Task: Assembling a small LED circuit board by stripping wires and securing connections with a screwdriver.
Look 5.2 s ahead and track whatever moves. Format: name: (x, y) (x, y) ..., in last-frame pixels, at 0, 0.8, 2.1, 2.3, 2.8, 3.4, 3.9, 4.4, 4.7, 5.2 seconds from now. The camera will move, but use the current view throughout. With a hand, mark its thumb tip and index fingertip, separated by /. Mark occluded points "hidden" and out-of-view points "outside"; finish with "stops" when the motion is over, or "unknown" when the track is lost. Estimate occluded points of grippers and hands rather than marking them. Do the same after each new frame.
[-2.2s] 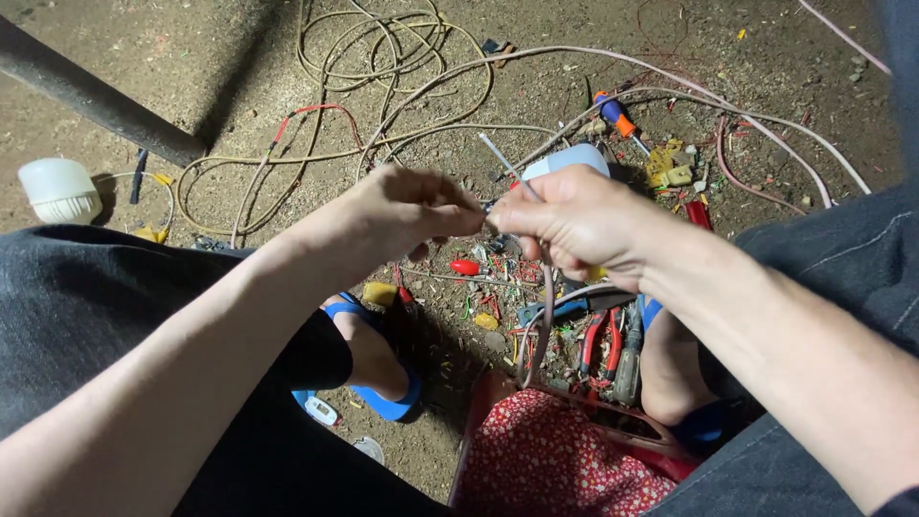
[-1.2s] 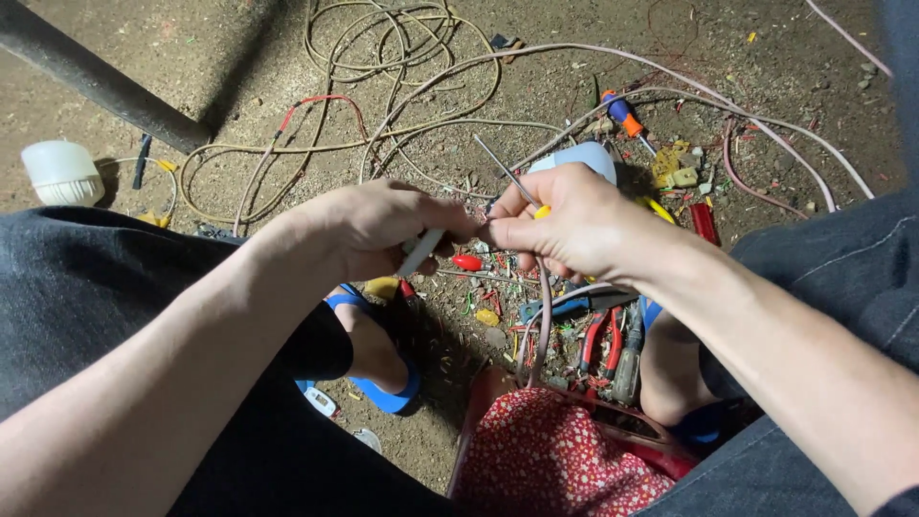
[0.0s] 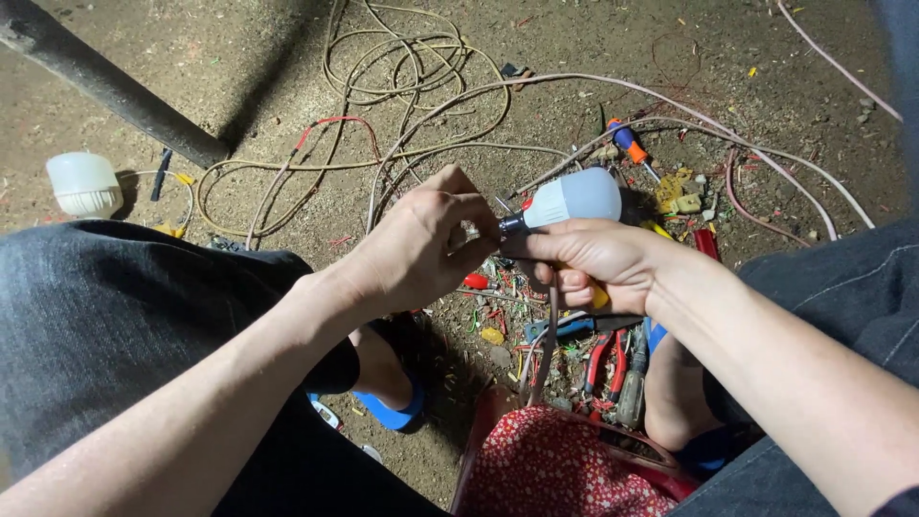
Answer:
yellow and red screwdriver: (595, 294) (537, 220) (598, 286) (557, 262) (560, 273) (532, 260) (519, 266) (544, 241) (539, 239) (538, 236)
pink electrical cable: (553, 309) (554, 303) (549, 307) (529, 311) (538, 317) (557, 329) (668, 303) (563, 323) (566, 324) (571, 318)
small white LED board housing: hidden hidden (438, 221) (421, 269) (403, 250) (422, 298) (426, 301) (456, 243) (456, 249) (440, 245)
left hand: (492, 242)/(489, 241) (485, 253)/(496, 235) (490, 240)/(498, 244) (472, 234)/(479, 248) (450, 225)/(445, 232) (466, 272)/(458, 279) (468, 269)/(463, 282) (485, 258)/(493, 247) (481, 262)/(492, 254) (481, 252)/(485, 249)
right hand: (519, 243)/(525, 254) (511, 235)/(522, 253) (509, 230)/(513, 248) (507, 237)/(499, 257) (500, 238)/(497, 263) (490, 285)/(500, 286) (494, 282)/(494, 283) (518, 262)/(512, 269) (516, 263)/(512, 273) (511, 246)/(535, 262)

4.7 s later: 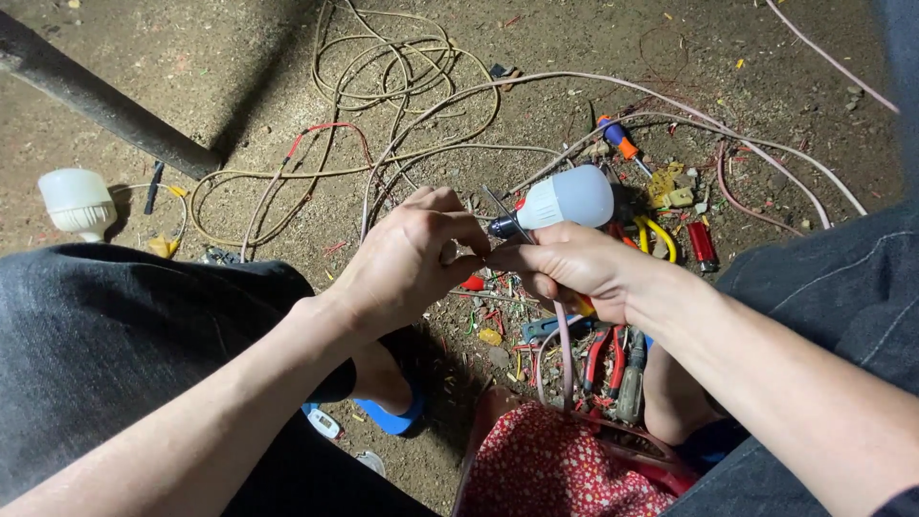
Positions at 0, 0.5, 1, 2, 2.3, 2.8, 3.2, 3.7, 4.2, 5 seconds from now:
yellow and red screwdriver: (531, 238) (530, 235) (522, 243) (527, 212) (518, 213) (529, 244) (533, 226) (516, 216) (531, 236) (538, 216)
pink electrical cable: (561, 323) (566, 317) (562, 328) (564, 303) (558, 304) (554, 324) (553, 310) (553, 307) (549, 316) (554, 297)
small white LED board housing: (448, 251) (431, 248) (409, 292) (437, 236) (438, 239) (421, 296) (445, 248) (441, 252) (422, 289) (433, 232)
left hand: (474, 264)/(484, 255) (473, 254)/(478, 251) (467, 264)/(461, 272) (479, 237)/(482, 227) (466, 241)/(471, 229) (468, 254)/(459, 274) (483, 254)/(489, 230) (480, 243)/(481, 236) (462, 246)/(463, 262) (486, 236)/(490, 224)
right hand: (509, 264)/(506, 273) (504, 246)/(529, 261) (483, 262)/(496, 263) (517, 230)/(521, 245) (512, 230)/(517, 247) (490, 268)/(491, 261) (512, 251)/(517, 257) (497, 228)/(514, 246) (487, 259)/(484, 248) (501, 227)/(516, 242)

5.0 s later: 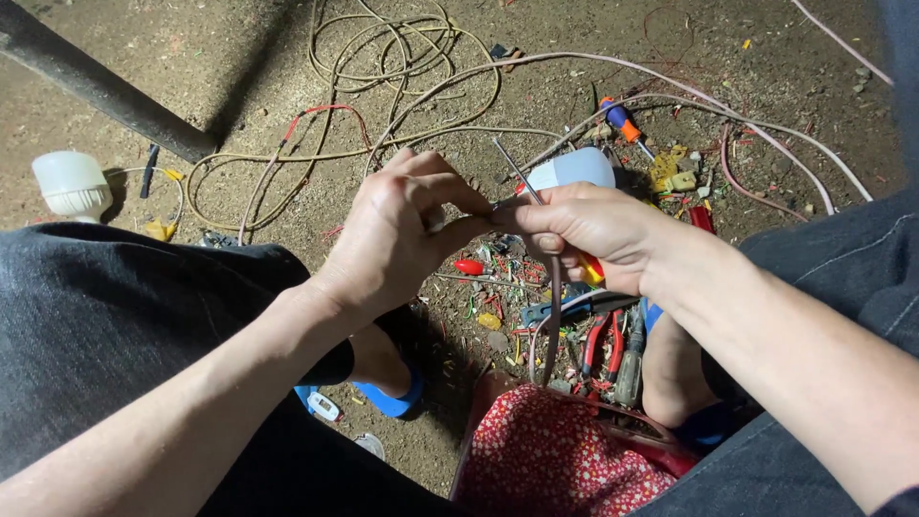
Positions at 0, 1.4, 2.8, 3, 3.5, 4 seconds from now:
yellow and red screwdriver: (540, 203) (518, 211) (529, 224) (543, 249) (545, 283) (523, 287)
pink electrical cable: (556, 284) (524, 295) (510, 260) (509, 274) (468, 283) (466, 284)
small white LED board housing: (434, 218) (400, 246) hidden hidden hidden hidden
left hand: (488, 223)/(491, 211) (450, 207)/(438, 221) (433, 192)/(444, 171) (434, 202)/(439, 194) (435, 194)/(439, 217) (424, 192)/(432, 207)
right hand: (503, 214)/(518, 229) (476, 212)/(464, 209) (482, 196)/(472, 198) (471, 204)/(472, 208) (481, 246)/(452, 224) (477, 257)/(474, 258)

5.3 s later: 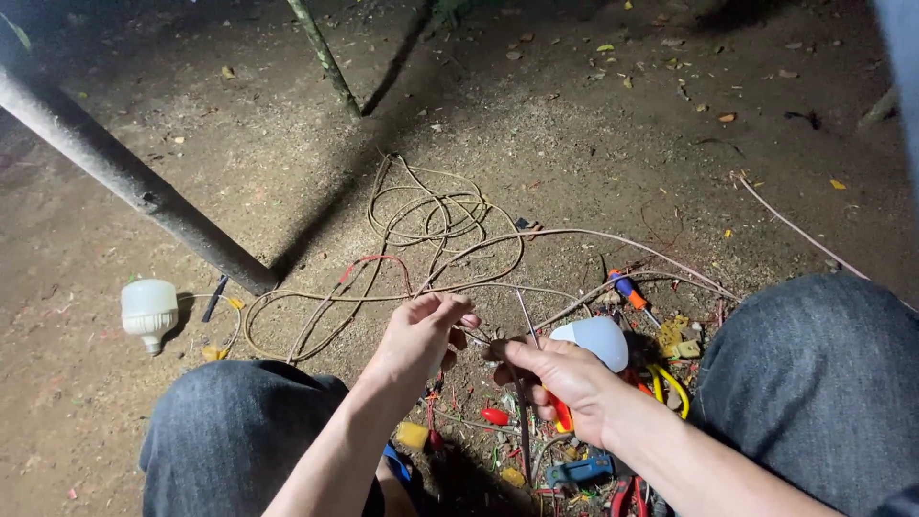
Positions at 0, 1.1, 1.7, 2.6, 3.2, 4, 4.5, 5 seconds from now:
yellow and red screwdriver: (551, 395) (552, 413) (552, 414) (552, 402) (543, 394) (530, 362) (519, 378) (529, 364)
pink electrical cable: (521, 402) (526, 425) (527, 429) (529, 425) (523, 420) (507, 415) (525, 445) (519, 426)
left hand: (466, 302)/(473, 318) (466, 346)/(459, 362) (467, 350)/(464, 353) (440, 328)/(433, 352) (461, 332)/(463, 344) (471, 342)/(463, 357) (473, 343)/(464, 372) (463, 341)/(468, 341)
right hand: (509, 349)/(502, 355) (494, 368)/(498, 376) (499, 372)/(504, 379) (499, 364)/(503, 376) (499, 362)/(501, 371) (492, 362)/(492, 368) (501, 368)/(502, 378) (501, 366)/(501, 374)

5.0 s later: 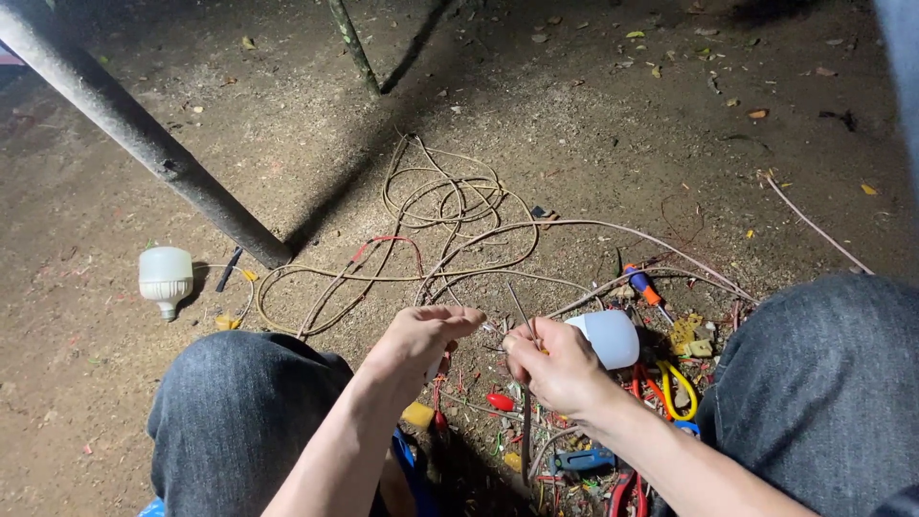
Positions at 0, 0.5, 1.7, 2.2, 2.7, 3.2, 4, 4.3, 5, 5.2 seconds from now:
yellow and red screwdriver: (540, 346) (535, 340) (552, 367) (562, 318) (557, 328) (584, 290) (580, 288) (570, 315) (566, 312) (568, 328)
pink electrical cable: (527, 406) (523, 404) (522, 389) (508, 381) (507, 366) (509, 370) (512, 369) (506, 364) (511, 365) (492, 355)
small white LED board housing: (434, 365) (441, 363) (463, 370) (469, 369) (475, 363) (477, 364) (478, 365) (473, 357) (477, 356) (457, 332)
left hand: (475, 320)/(480, 321) (487, 321)/(483, 326) (498, 319)/(505, 321) (511, 315)/(507, 323) (508, 308)/(512, 317) (510, 307)/(528, 312) (511, 302)/(523, 310) (502, 296)/(514, 305) (508, 295)/(519, 304) (477, 269)/(489, 279)
right hand: (512, 347)/(512, 355) (507, 340)/(513, 352) (525, 327)/(516, 333) (522, 308)/(523, 314) (513, 288)/(512, 289) (546, 238)/(532, 244) (551, 236)/(542, 253) (534, 262)/(527, 276) (544, 254)/(535, 265) (537, 272)/(525, 295)

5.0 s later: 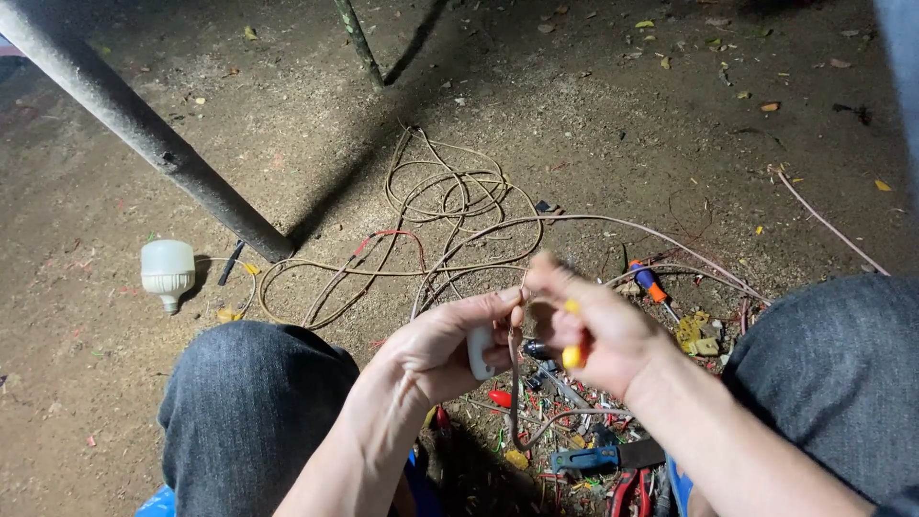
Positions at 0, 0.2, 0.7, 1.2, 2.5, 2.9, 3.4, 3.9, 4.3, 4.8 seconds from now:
yellow and red screwdriver: (572, 309) (573, 325) (555, 325) (556, 324) (560, 334) (557, 333) (556, 333) (558, 333) (568, 331) (560, 341)
pink electrical cable: (515, 362) (495, 351) (527, 366) (543, 372) (539, 370) (537, 370) (535, 371) (537, 373) (556, 374) (552, 386)
small white LED board housing: (481, 352) (461, 328) (447, 321) (441, 327) (455, 340) (456, 337) (452, 333) (447, 333) (437, 337) (443, 302)
left hand: (513, 290)/(524, 300) (482, 265)/(493, 275) (482, 271)/(476, 262) (483, 286)/(462, 269) (482, 289)/(485, 269) (480, 280)/(486, 265) (466, 265)/(477, 261) (460, 263)/(470, 274) (461, 281)/(464, 288) (411, 267)/(426, 273)
right hand: (550, 250)/(540, 261) (542, 268)/(530, 291) (501, 312)/(509, 328) (500, 311)/(509, 318) (508, 297)/(514, 317) (509, 297)/(515, 316) (506, 297)/(515, 317) (509, 301)/(516, 318) (512, 312)/(523, 325) (506, 324)/(517, 340)

